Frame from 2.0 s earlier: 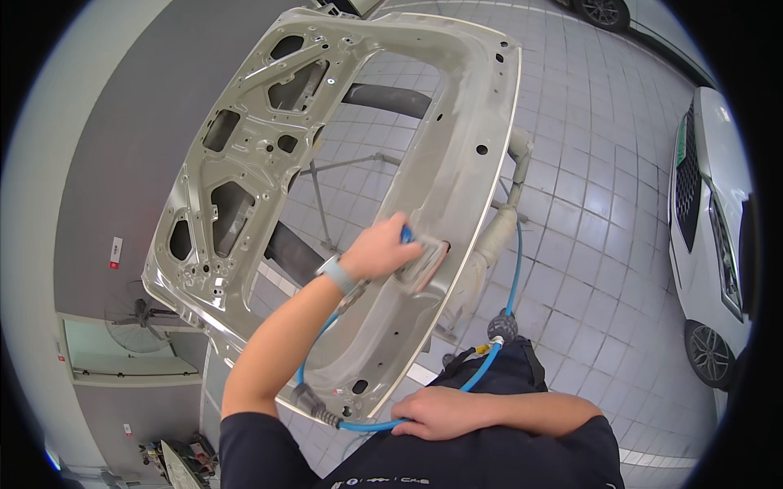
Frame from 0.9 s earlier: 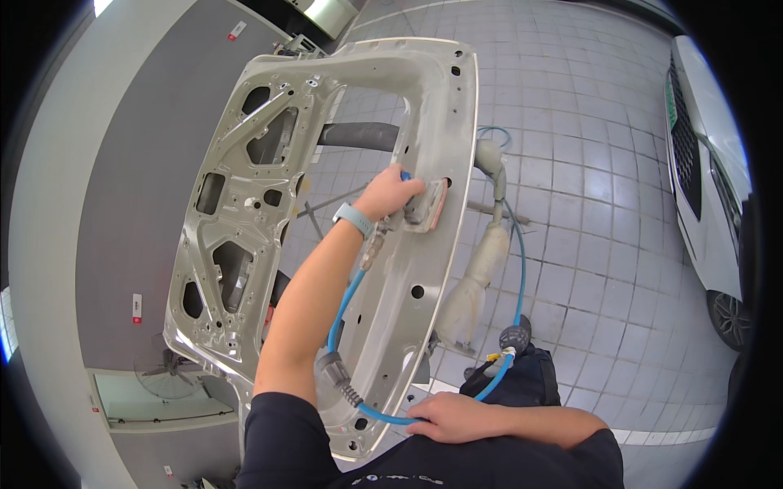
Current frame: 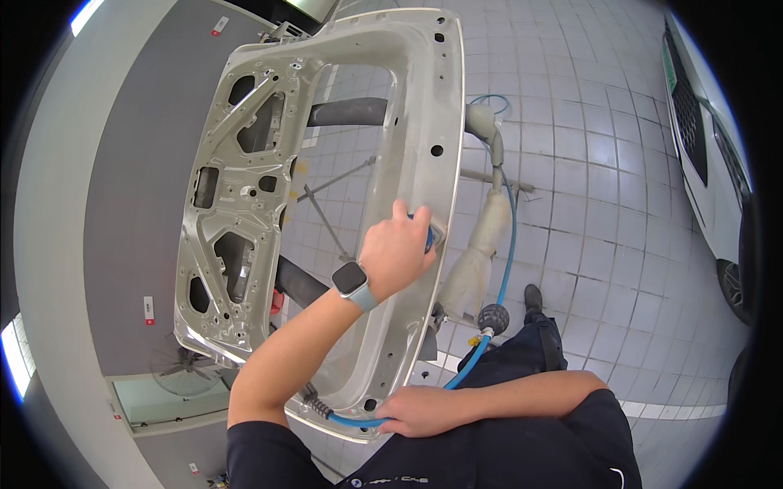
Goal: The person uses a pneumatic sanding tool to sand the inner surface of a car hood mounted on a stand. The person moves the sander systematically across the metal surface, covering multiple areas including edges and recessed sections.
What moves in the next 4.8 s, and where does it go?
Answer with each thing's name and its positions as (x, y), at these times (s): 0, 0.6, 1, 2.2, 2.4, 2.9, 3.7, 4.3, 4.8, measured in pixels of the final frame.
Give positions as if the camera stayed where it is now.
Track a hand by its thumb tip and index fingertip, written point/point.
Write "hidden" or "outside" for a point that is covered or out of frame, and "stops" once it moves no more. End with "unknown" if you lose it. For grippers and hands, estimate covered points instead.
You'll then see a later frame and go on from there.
pneumatic sander with blue top: (421, 237) (404, 299) (393, 309) (377, 261) (389, 210) (389, 225) (337, 402) (341, 406) (321, 387)
blue air hose: (391, 421) (387, 429) (386, 432) (402, 422) (403, 406) (395, 434) (346, 476) (351, 487) (364, 483)
left hand: (426, 248)/(415, 227) (410, 307)/(398, 286) (400, 321)/(386, 300) (385, 265)/(365, 251) (397, 210)/(375, 197) (397, 225)/(374, 214) (340, 410)/(336, 391) (346, 409)/(343, 389) (328, 394)/(313, 381)
right hand: (384, 432)/(391, 425) (379, 441)/(387, 432) (378, 446)/(387, 438) (393, 434)/(399, 427) (392, 420)/(400, 414) (381, 450)/(392, 440) (337, 485)/(346, 477) outside/(349, 488) outside/(361, 486)

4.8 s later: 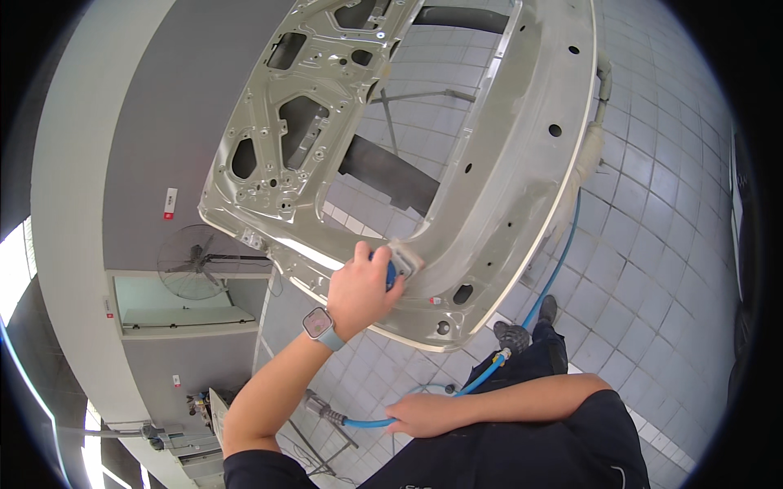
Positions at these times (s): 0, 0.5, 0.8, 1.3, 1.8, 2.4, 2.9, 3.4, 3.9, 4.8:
pneumatic sander with blue top: (393, 268) (396, 263) (345, 264) (293, 240) (259, 216) (364, 255) (392, 240) (294, 220) (222, 196) (215, 192)
blue air hose: (403, 419) (416, 427) (399, 427) (357, 398) (373, 363) (441, 359) (421, 410) (310, 383) (292, 337) (262, 291)
left hand: (400, 279)/(385, 257) (405, 273)/(384, 255) (353, 260)/(333, 248) (298, 234)/(281, 228) (264, 212)/(251, 207) (370, 259)/(357, 241) (409, 239)/(403, 225) (299, 220)/(288, 206) (225, 196)/(217, 190) (217, 191)/(212, 181)
right hand: (389, 433)/(397, 423) (404, 442)/(413, 433) (386, 440)/(398, 431) (341, 408)/(354, 403) (361, 373)/(369, 364) (425, 371)/(445, 361) (404, 416)/(421, 414) (294, 388)/(311, 387) (275, 341)/(294, 342) (248, 297)/(263, 297)

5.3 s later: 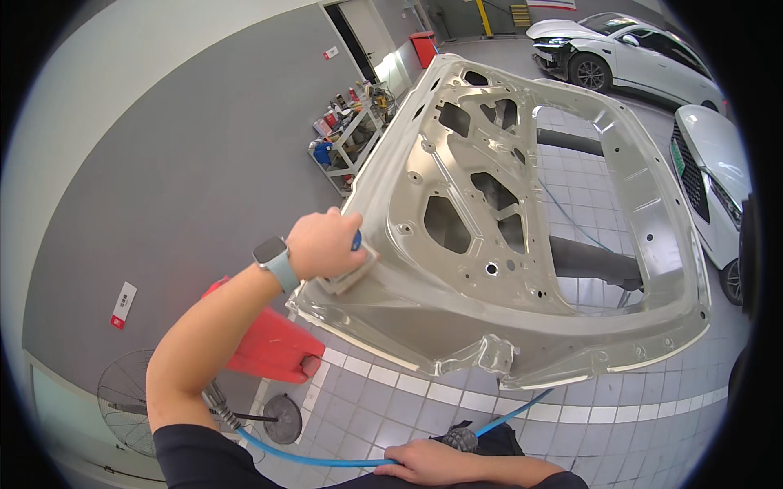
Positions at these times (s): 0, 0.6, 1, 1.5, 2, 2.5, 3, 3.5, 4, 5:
pneumatic sander with blue top: (350, 257) (359, 265) (353, 214) (383, 248) (373, 223) (438, 257) (459, 260) (383, 210) (469, 286) (446, 242)
blue air hose: (399, 462) (385, 463) (291, 388) (283, 292) (304, 250) (308, 245) (309, 247) (312, 249) (311, 264) (306, 284)
left hand: (365, 253)/(350, 231) (372, 267)/(358, 242) (358, 220)/(360, 196) (380, 253)/(392, 244) (372, 231)/(380, 225) (429, 273)/(461, 276) (446, 280)/(485, 278) (375, 219)/(395, 212) (450, 309)/(493, 304) (434, 257)/(470, 249)
right hand: (375, 471)/(392, 465) (362, 474)/(377, 467) (273, 386)/(291, 387) (270, 290)/(284, 295) (293, 243)/(305, 252) (297, 235)/(309, 243) (297, 237)/(310, 247) (303, 239)/(314, 248) (305, 255)/(313, 266) (300, 276)/(306, 284)

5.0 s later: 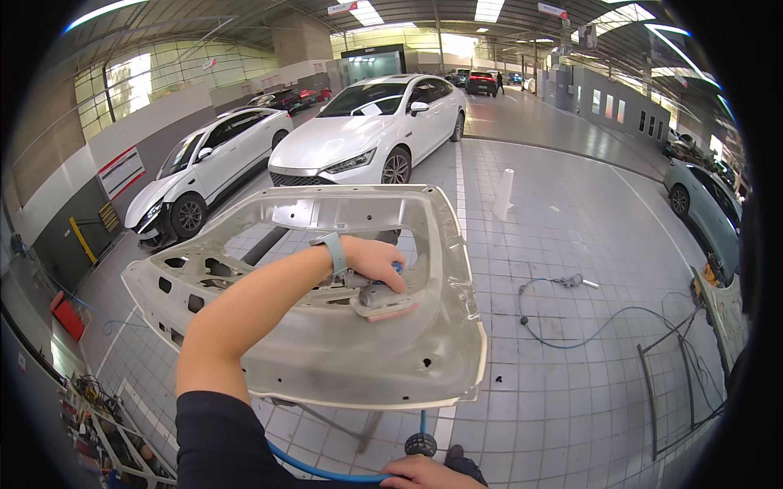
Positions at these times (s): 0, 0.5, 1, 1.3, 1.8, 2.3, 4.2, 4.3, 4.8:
pneumatic sander with blue top: (380, 295) (396, 281) (415, 262) (426, 242) (419, 212) (430, 226) (430, 233) (432, 242) (427, 224)
blue air hose: (394, 476) (511, 421) (540, 348) (534, 305) (528, 250) (508, 226) (487, 256) (493, 270) (478, 236)
left hand: (400, 294)/(389, 280) (415, 277)/(396, 271) (433, 255)/(412, 249) (439, 235)/(422, 229) (427, 206)/(414, 202) (435, 227)/(422, 221) (442, 238)/(440, 238) (446, 249)/(443, 247) (437, 230)/(432, 225)
right hand: (383, 483)/(390, 481) (504, 446)/(502, 447) (541, 367)/(541, 373) (536, 309)/(534, 316) (527, 250)/(527, 256) (514, 231)/(493, 230) (489, 257)/(448, 250) (495, 272)/(453, 264) (481, 239)/(443, 232)

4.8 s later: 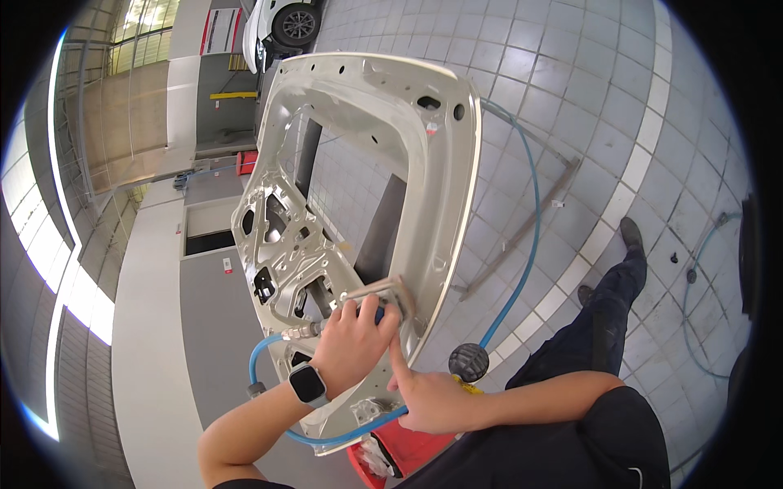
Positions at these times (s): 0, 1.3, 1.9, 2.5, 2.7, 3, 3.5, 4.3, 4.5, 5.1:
pneumatic sander with blue top: (373, 307) (454, 199) (455, 164) (454, 183) (465, 142) (449, 238) (458, 183) (434, 231) (426, 169) (454, 142)
blue air hose: (412, 407) (521, 326) (587, 196) (600, 180) (614, 220) (608, 269) (596, 353) (629, 275) (670, 169) (670, 46)
left hand: (381, 332)/(384, 311) (467, 200)/(441, 186) (469, 157)/(439, 162) (472, 174)/(441, 179) (480, 143)/(450, 149) (463, 224)/(435, 224) (464, 174)/(432, 167) (626, 288)/(600, 262) (681, 177)/(691, 187) unknown
right hand: (405, 416)/(394, 335) (513, 353)/(500, 346) (596, 210)/(584, 220) (613, 213)/(617, 196) (619, 255)/(626, 231) (611, 312)/(620, 271) (588, 398)/(563, 373) (517, 304)/(494, 245) (477, 192)/(480, 155) (452, 171)/(420, 129)

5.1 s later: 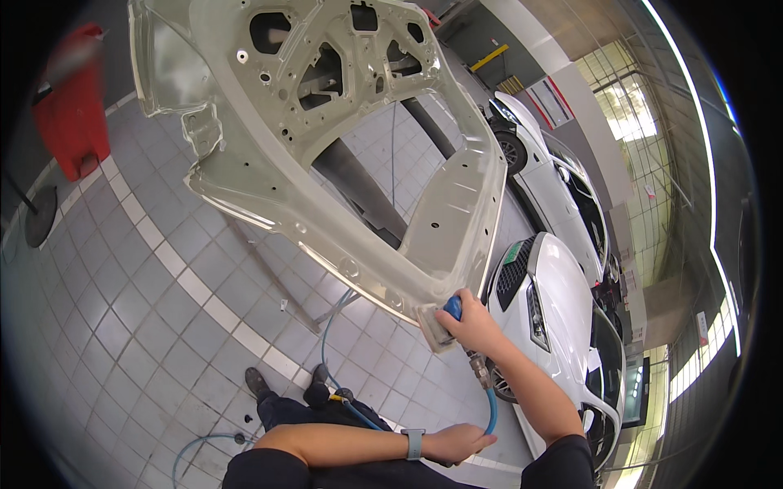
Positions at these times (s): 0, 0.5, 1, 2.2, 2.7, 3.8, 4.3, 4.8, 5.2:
pneumatic sander with blue top: (447, 319) (449, 320) (459, 312) (449, 316) (441, 311) (405, 294) (333, 244) (331, 239) (361, 259)
blue air hose: (485, 434) (497, 411) (442, 406) (484, 417) (489, 389) (462, 409) (450, 378) (436, 384) (432, 386)
left hand: (495, 436)/(470, 452) (505, 410)/(485, 428) (442, 351)/(440, 349) (493, 430)/(475, 425) (499, 401)/(480, 397) (464, 424)/(443, 419) (455, 399)/(437, 401) (439, 406)/(419, 405) (434, 404)/(412, 400)
right hand: (436, 315)/(455, 297) (440, 331)/(452, 294) (470, 307)/(467, 292) (445, 323)/(450, 290) (435, 321)/(431, 291) (397, 307)/(400, 275) (332, 259)/(338, 223) (330, 254)/(337, 219) (355, 270)/(359, 237)

